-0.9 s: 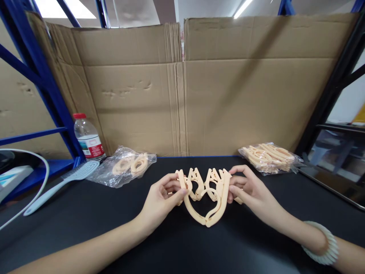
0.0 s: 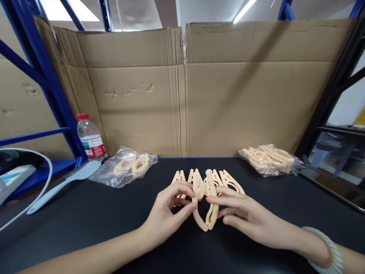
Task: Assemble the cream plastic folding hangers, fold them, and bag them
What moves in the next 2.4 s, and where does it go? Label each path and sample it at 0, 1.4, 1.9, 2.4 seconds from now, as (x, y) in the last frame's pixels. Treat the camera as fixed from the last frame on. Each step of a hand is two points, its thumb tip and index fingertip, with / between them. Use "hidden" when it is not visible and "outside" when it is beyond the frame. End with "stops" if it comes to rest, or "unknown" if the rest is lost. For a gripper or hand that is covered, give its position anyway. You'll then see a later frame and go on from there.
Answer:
cream plastic folding hanger: (205, 205) (256, 185) (252, 182) (248, 179)
cream plastic folding hanger: (232, 183) (232, 183) (234, 188) (226, 174)
cream plastic folding hanger: (193, 180) (193, 180) (197, 183) (194, 171)
cream plastic folding hanger: (178, 181) (178, 181) (178, 183) (178, 173)
left hand: (196, 203)/(193, 200) (194, 213)/(205, 190) (200, 221)/(206, 190) (203, 204)/(201, 180)
right hand: (224, 218)/(207, 200) (245, 177)/(251, 184) (237, 198)/(229, 178) (212, 193)/(210, 173)

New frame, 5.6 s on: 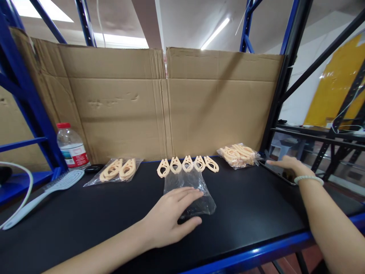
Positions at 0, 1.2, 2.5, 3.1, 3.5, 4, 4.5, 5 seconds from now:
cream plastic folding hanger: (212, 164) (214, 164) (216, 167) (216, 174) (219, 172) (217, 166) (215, 162) (207, 190)
clear plastic bag: (189, 193) (194, 189) (195, 189) (196, 189) (196, 190) (195, 190) stops
left hand: (196, 218)/(203, 194) (184, 195)/(190, 195) (182, 194)/(188, 198) (183, 194)/(190, 197) (185, 195)/(191, 197) (184, 195)/(190, 195) (182, 193)/(189, 194) (181, 192)/(189, 192)

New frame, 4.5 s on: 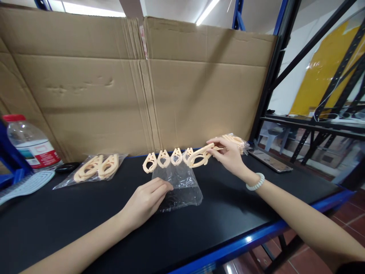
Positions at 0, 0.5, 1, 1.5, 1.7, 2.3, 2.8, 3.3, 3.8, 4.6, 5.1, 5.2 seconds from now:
cream plastic folding hanger: (201, 156) (188, 190) (185, 184) (185, 187) (183, 182) (179, 177) (179, 178) (175, 177) (171, 177) (175, 201) (175, 205) (175, 207)
clear plastic bag: (177, 187) (176, 188) (168, 188) (168, 190) (168, 189) (168, 190) (167, 191) (166, 191) (163, 192) (166, 212) (163, 215) (162, 214)
left hand: (165, 191)/(173, 191) (165, 190)/(174, 189) (165, 190)/(174, 189) (165, 192)/(175, 193) (165, 193)/(176, 194) (166, 193)/(176, 196) (170, 194)/(178, 195) (169, 196)/(181, 193) (169, 196)/(180, 194) (172, 244)/(175, 225) (167, 248)/(172, 238) (166, 255)/(171, 245)
right hand: (208, 150)/(206, 145) (196, 191)/(192, 187) (191, 198)/(187, 197) (193, 202)/(192, 203) (193, 194)/(196, 197) (193, 185)/(192, 184) (194, 188)/(187, 179) (192, 185)/(182, 186) (189, 186)/(176, 184) (194, 225)/(179, 214) (192, 225)/(182, 216) (193, 232)/(184, 224)

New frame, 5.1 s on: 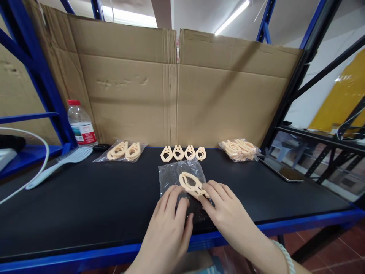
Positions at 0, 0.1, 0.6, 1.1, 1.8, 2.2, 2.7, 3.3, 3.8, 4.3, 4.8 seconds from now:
cream plastic folding hanger: (193, 186) (193, 187) (192, 183) (201, 177) (203, 183) (200, 182) stops
cream plastic folding hanger: (201, 154) (201, 154) (201, 154) (201, 154) (201, 154) (201, 154) (201, 154) (201, 154) (204, 155) (211, 161) (201, 218)
clear plastic bag: (184, 190) (183, 190) (186, 189) (190, 187) (189, 194) (186, 197) (187, 197) (191, 198) stops
left hand: (187, 213)/(190, 208) (187, 217)/(189, 213) (203, 250)/(200, 210) (197, 251)/(201, 213) (196, 236)/(196, 225) (176, 207)/(187, 195) (179, 204)/(190, 198) (180, 202)/(183, 209) (184, 198)/(187, 204) (187, 196)/(188, 200) (188, 195)/(188, 200)
right hand: (206, 202)/(198, 195) (208, 207)/(200, 200) (203, 208)/(192, 196) (200, 199)/(196, 189) (214, 186)/(207, 183) (199, 200)/(193, 199) (196, 200)/(192, 199) (203, 165)/(200, 165) (210, 157)/(200, 153) (221, 160)/(215, 159) (221, 240)/(208, 232)

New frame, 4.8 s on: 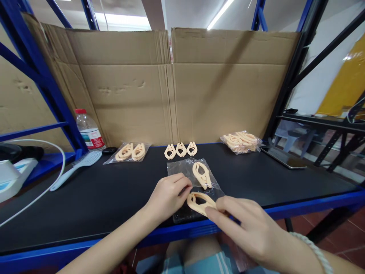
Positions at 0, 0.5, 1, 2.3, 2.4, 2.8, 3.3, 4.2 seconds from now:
cream plastic folding hanger: (202, 204) (189, 187) (180, 178) (174, 167) stops
cream plastic folding hanger: (192, 149) (192, 149) (192, 149) (198, 151) (200, 150) (215, 168) (198, 172) (194, 168)
left hand: (190, 186)/(191, 190) (186, 182)/(188, 186) (186, 184)/(190, 188) (185, 183)/(184, 186) (185, 183)/(185, 186) (186, 182)/(187, 185) (187, 180)/(187, 183) (186, 184)/(186, 188)
right hand: (219, 219)/(208, 214) (191, 201)/(184, 195) (179, 227)/(177, 202) (205, 150)/(203, 150) (210, 149)/(206, 150) (235, 170)/(226, 167) (203, 192)/(202, 194) (185, 147)/(176, 147)

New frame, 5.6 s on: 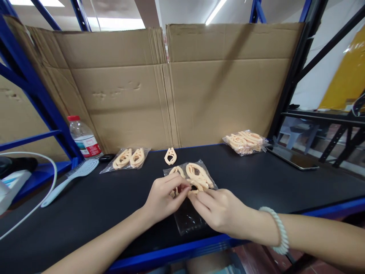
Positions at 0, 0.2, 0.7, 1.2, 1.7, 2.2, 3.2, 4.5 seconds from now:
cream plastic folding hanger: (195, 186) (191, 185) (179, 173) (176, 175) stops
cream plastic folding hanger: (171, 157) (171, 157) (171, 157) (171, 157) (170, 158) (191, 151) (189, 176) (191, 180)
clear plastic bag: (190, 198) (188, 197) (187, 196) (193, 197) (193, 197) (191, 198) (186, 198) (188, 187)
left hand: (189, 187)/(190, 192) (188, 188)/(189, 192) (185, 185)/(187, 188) (187, 189)/(188, 193) (184, 190)/(185, 194) (184, 189)/(185, 194) (182, 183)/(184, 188) (187, 201)/(185, 206)
right hand: (200, 203)/(192, 198) (192, 203)/(188, 202) (185, 205)/(179, 196) (192, 153)/(184, 156) (174, 156)/(168, 157) (200, 147)/(195, 148) (192, 196)/(192, 193) (213, 186)/(217, 190)

